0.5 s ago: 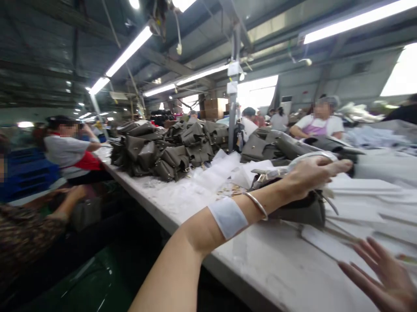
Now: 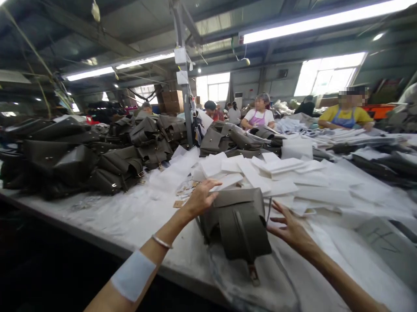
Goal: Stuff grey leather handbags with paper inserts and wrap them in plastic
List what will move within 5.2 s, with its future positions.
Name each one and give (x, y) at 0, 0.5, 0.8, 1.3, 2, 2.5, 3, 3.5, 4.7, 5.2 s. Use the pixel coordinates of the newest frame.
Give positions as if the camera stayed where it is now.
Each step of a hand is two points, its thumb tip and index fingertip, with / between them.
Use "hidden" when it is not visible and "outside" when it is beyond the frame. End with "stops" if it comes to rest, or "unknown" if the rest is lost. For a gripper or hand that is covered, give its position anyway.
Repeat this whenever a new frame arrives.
grey leather handbag with gold clasp: (236, 224) (229, 219) (223, 211) (230, 234) (229, 234) (226, 235) (231, 232) (233, 231) (234, 236) (232, 231)
left hand: (217, 192)/(224, 184) (202, 231)/(215, 223) (202, 199)/(199, 185) (205, 206)/(204, 205) (232, 266)/(235, 226) (234, 254)/(238, 238) (223, 249)/(233, 237) (234, 253)/(233, 230) (232, 255)/(242, 235) (241, 257)/(245, 257)
right hand: (270, 224)/(274, 200) (276, 222)/(256, 207) (259, 201)/(254, 191) (267, 219)/(264, 216) (315, 225)/(304, 217) (254, 262)/(236, 238) (264, 264)/(239, 242) (239, 271)/(235, 232) (238, 276)/(231, 225) (245, 267)/(232, 235)

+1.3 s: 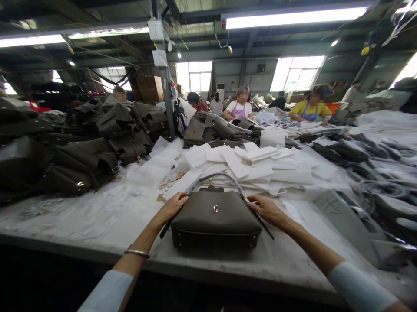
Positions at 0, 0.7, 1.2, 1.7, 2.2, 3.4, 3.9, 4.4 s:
left hand: (190, 196)/(189, 195) (218, 247)/(220, 211) (220, 236)/(223, 222) (209, 233)/(218, 221) (219, 235)/(218, 215) (218, 237)/(226, 218) (225, 237)/(229, 237) (162, 183)/(157, 175)
right hand: (247, 201)/(245, 199) (285, 201)/(277, 196) (237, 240)/(221, 221) (246, 239)/(224, 224) (224, 250)/(219, 217) (223, 254)/(216, 210) (229, 245)/(217, 219) (229, 237)/(217, 221)

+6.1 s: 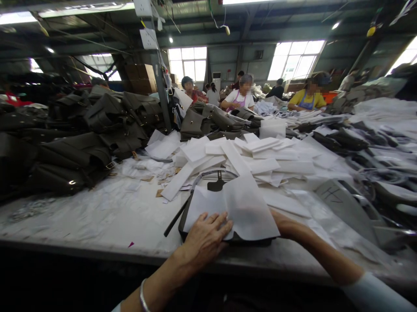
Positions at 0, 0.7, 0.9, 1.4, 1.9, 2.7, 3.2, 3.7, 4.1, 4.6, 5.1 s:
thin white wrapping sheet: (231, 208) (224, 211) (226, 212) (224, 208) (225, 208) (223, 209) (229, 213) (228, 210) (227, 214) (225, 220) (224, 221)
left hand: (228, 245)/(233, 223) (222, 242)/(223, 221) (218, 242)/(219, 222) (228, 246)/(229, 222) (230, 243)/(229, 221) (233, 244)/(223, 229) (234, 255)/(219, 216) (236, 229)/(231, 209) (224, 229)/(225, 225) (223, 209)/(218, 203) (216, 199)/(212, 202)
right hand: (252, 223)/(244, 217) (230, 219)/(224, 214) (228, 223)/(224, 215) (232, 221)/(228, 223) (229, 223)/(224, 227) (228, 217)/(227, 224) (226, 221)/(220, 218) (228, 223)/(221, 211) (228, 208)/(224, 209) (226, 205)/(224, 204) (223, 202)/(226, 204)

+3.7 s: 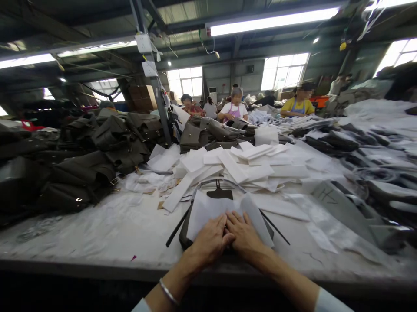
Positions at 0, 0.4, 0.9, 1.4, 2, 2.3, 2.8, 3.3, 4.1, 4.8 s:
thin white wrapping sheet: (226, 218) (225, 222) (224, 228) stops
left hand: (236, 236)/(230, 217) (224, 237)/(225, 233) (223, 217)/(218, 212) (216, 208)/(212, 211) (212, 207)/(211, 207) (212, 208)/(210, 205) (202, 210)/(206, 196) (215, 219)/(223, 224) (232, 258)/(233, 232) (230, 260)/(232, 239)
right hand: (228, 231)/(221, 220) (227, 216)/(224, 218) (226, 214)/(224, 213) (222, 211)/(226, 213) (225, 207)/(230, 210) (227, 206)/(232, 193) (232, 196)/(230, 210) (225, 209)/(231, 212) (224, 212)/(225, 210) (227, 232)/(223, 233)

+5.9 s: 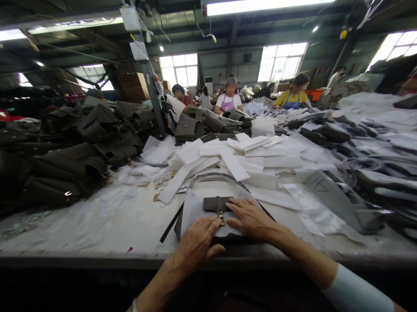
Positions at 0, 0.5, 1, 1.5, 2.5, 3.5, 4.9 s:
flat white foam strip: (233, 162) (233, 162) (230, 161) (225, 162) (219, 212) (218, 212) (218, 217)
left hand: (221, 246)/(224, 223) (219, 231)/(229, 219) (222, 234)/(233, 223) (222, 235)/(233, 222) (207, 234)/(219, 228) (212, 233)/(214, 239) (222, 230)/(228, 220)
right hand: (227, 220)/(225, 206) (235, 240)/(225, 210) (234, 174)/(234, 167) (232, 167)/(233, 170) (232, 220)/(224, 210) unknown

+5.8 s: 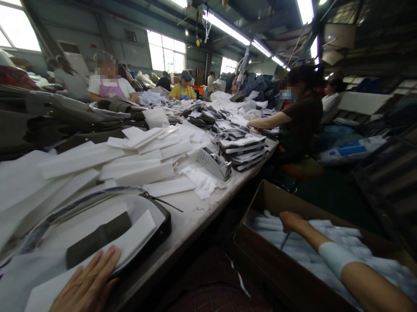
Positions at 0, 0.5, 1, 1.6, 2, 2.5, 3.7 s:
grey leather handbag with gold clasp: (98, 258) (98, 264) (103, 259) (98, 257) (97, 260) (97, 263) (77, 275)
thin white wrapping sheet: (75, 264) (75, 264) (75, 264) (75, 264) (75, 264) (75, 264) (39, 299)
flat white foam strip: (98, 264) (97, 266) (107, 255) (106, 252) (104, 258) (104, 261) (68, 271)
white foam tube: hidden hidden (177, 258) (135, 257) hidden hidden outside
left hand: (110, 279)/(117, 253) (112, 281)/(121, 253) (105, 280)/(123, 252) (109, 272)/(120, 244) (112, 279)/(120, 249) (115, 279)/(124, 250) (97, 264)/(103, 244)

